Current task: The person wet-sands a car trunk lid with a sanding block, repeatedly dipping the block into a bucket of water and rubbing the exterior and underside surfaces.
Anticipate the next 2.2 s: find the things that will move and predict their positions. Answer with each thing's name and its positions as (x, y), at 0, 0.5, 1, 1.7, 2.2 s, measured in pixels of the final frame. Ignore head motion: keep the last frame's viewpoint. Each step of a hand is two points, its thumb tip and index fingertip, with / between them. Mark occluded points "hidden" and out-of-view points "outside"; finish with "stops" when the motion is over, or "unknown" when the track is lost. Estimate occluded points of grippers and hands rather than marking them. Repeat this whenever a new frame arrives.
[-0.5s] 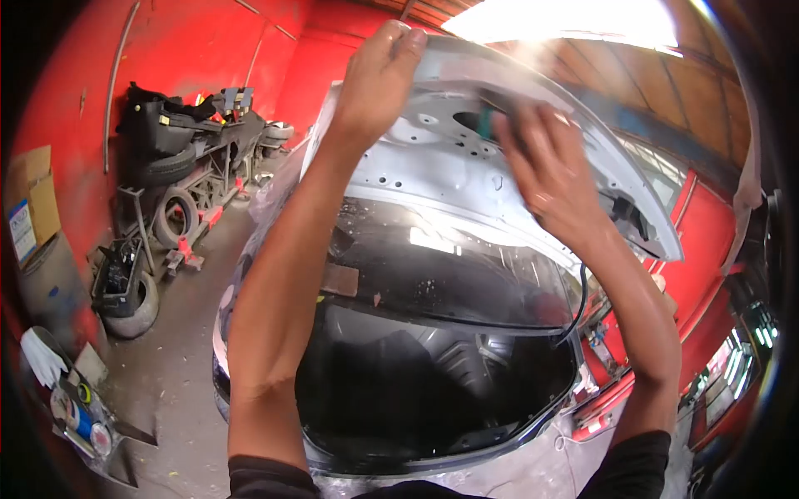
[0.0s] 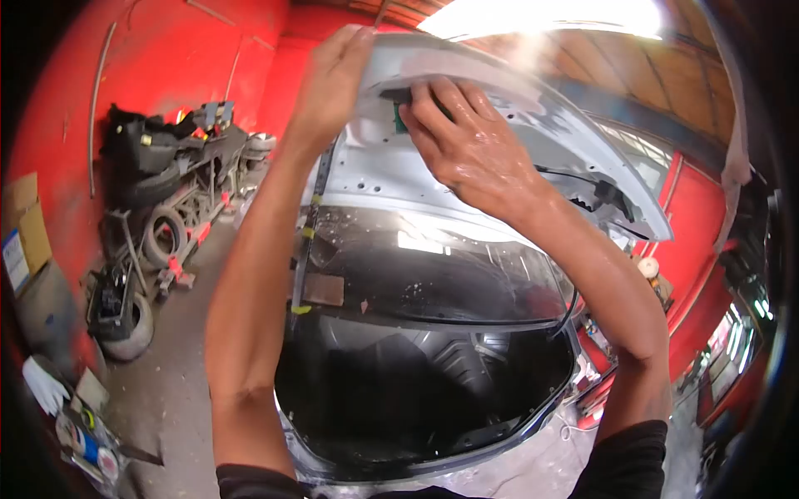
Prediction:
green sanding block with dark sandpaper: (412, 110) (475, 117) (452, 179) (422, 103) (433, 111)
right hand: (439, 147)/(430, 117) (483, 155)/(481, 126) (475, 214)/(462, 176) (461, 141)/(430, 102) (454, 144)/(431, 114)

